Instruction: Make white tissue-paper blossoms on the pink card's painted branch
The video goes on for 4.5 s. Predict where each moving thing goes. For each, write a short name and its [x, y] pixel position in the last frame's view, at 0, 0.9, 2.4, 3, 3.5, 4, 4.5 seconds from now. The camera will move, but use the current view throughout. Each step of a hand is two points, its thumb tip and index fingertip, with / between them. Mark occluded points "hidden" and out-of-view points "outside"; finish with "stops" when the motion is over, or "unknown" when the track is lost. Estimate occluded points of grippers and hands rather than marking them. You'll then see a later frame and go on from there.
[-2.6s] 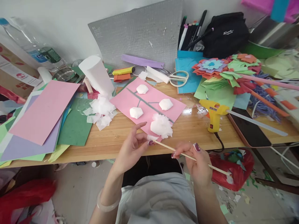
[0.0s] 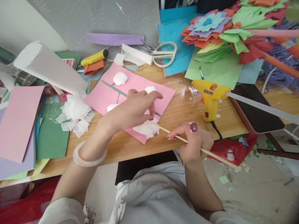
thin wooden stick: [198, 147] [173, 123] [188, 135] [185, 147] [163, 156] [162, 156] [167, 156]
small white tissue piece: hidden hidden [82, 129] [83, 138] [119, 151] [119, 151] [122, 151]
left hand: [148, 114]/[164, 104] [114, 133]/[124, 115] [77, 131]/[77, 131] [77, 141]/[73, 137] [115, 148]/[113, 136] [115, 151]/[119, 136] [119, 153]/[120, 135]
right hand: [190, 126]/[167, 139] [151, 104]/[151, 128] [188, 117]/[176, 135] [187, 125]/[169, 146] [161, 136]/[149, 161] [160, 136]/[149, 159] [168, 135]/[155, 160]

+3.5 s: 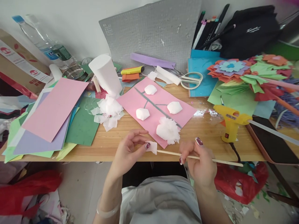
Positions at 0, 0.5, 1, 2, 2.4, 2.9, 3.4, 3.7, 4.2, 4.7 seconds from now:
thin wooden stick: [199, 158] [197, 158] [203, 159] [224, 164] [224, 150] [222, 146] [221, 147] [230, 155] [222, 153] [221, 151]
small white tissue piece: [152, 147] [151, 149] [153, 149] [156, 142] [166, 133] [173, 126] [176, 123] [179, 126] [179, 128] hidden
left hand: [149, 144]/[146, 134] [149, 147]/[150, 136] [152, 150]/[152, 135] [157, 142]/[149, 127] [164, 132]/[154, 114] [171, 125]/[171, 106] [170, 121]/[177, 103] [172, 124]/[190, 104] [177, 123]/[195, 108] [153, 122]/[164, 110]
right hand: [198, 140]/[182, 161] [197, 141]/[181, 160] [206, 141]/[188, 161] [223, 144]/[200, 158] [220, 131]/[198, 143] [220, 129]/[197, 140] [219, 129]/[197, 140] [228, 136]/[205, 148] [219, 135]/[195, 145] [212, 132]/[192, 143]

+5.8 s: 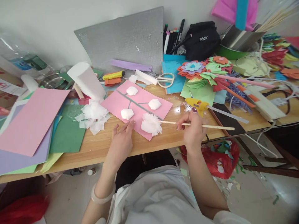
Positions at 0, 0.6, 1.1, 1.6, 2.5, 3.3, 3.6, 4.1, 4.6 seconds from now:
thin wooden stick: [196, 126] [187, 131] [189, 134] [172, 149] [173, 141] [175, 143] [179, 143] [181, 146] [190, 131]
small white tissue piece: hidden hidden [92, 130] [133, 145] [138, 138] [141, 142] [143, 141] [144, 139] [144, 135]
left hand: [124, 136]/[134, 122] [92, 130]/[91, 126] [92, 128]/[90, 131] [131, 144]/[127, 138] [138, 141]/[136, 128] [141, 141]/[142, 131] [144, 143]/[146, 131] [145, 138]/[143, 128] [143, 136]/[139, 125]
right hand: [192, 109]/[177, 125] [191, 118]/[179, 129] [197, 121]/[182, 133] [176, 134]/[163, 152] [177, 127]/[165, 146] [179, 129]/[167, 149] [181, 131]/[168, 149] [184, 134]/[169, 150] [186, 117]/[170, 130]

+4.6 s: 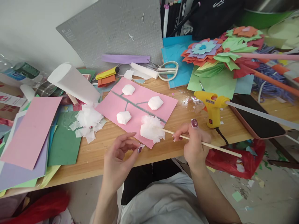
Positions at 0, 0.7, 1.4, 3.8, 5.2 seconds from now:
thin wooden stick: [202, 142] [203, 140] [198, 129] [180, 178] [179, 156]
small white tissue piece: [142, 146] [152, 124] hidden hidden hidden
small white tissue piece: hidden hidden hidden [94, 135] [138, 153]
left hand: [140, 147]/[135, 134] [147, 125]/[147, 108] [134, 130]/[134, 117] [85, 132]/[79, 121] [134, 153]/[128, 136]
right hand: [194, 122]/[174, 139] [196, 122]/[177, 136] [179, 110]/[167, 132] [168, 152]/[157, 148] [170, 138]/[164, 156]

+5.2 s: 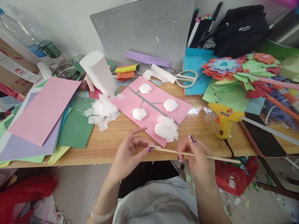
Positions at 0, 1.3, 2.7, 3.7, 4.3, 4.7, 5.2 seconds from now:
thin wooden stick: [197, 156] [242, 150] [219, 135] [201, 136] [194, 152] [203, 151] [200, 152]
small white tissue piece: [154, 147] [169, 123] hidden hidden hidden hidden hidden
small white tissue piece: [121, 96] [121, 96] [121, 96] [120, 95] [150, 138] [155, 147] [159, 146]
left hand: [151, 146]/[145, 130] [165, 124]/[167, 109] [145, 135]/[154, 129] [117, 98]/[119, 88] [147, 137]/[145, 119] [153, 144]/[151, 122] [156, 146]/[156, 124]
right hand: [190, 138]/[179, 154] [240, 127]/[206, 142] [215, 114]/[190, 134] [200, 127]/[189, 127] [195, 138]/[179, 152] [204, 135]/[186, 152] [204, 136]/[189, 155]

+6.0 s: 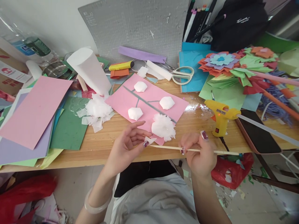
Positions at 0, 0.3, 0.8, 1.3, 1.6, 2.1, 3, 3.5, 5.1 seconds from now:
thin wooden stick: [196, 150] [195, 150] [196, 153] [208, 153] [217, 144] [214, 141] [220, 145] [220, 136] [212, 140]
small white tissue piece: [150, 141] [149, 142] [150, 146] [150, 137] [160, 133] [174, 121] [178, 123] hidden hidden
left hand: [146, 142]/[144, 123] [146, 143]/[144, 124] [148, 142]/[150, 127] [150, 139]/[147, 127] [157, 136]/[155, 123] [169, 124]/[175, 107] [172, 122]/[184, 110] [145, 120]/[154, 108] [87, 114]/[86, 112]
right hand: [202, 133]/[185, 151] [206, 134]/[190, 151] [205, 136]/[189, 153] [220, 140]/[198, 152] [223, 130]/[196, 138] [217, 126]/[193, 134] [222, 131]/[197, 139] [217, 118]/[194, 133] [220, 126]/[205, 140]

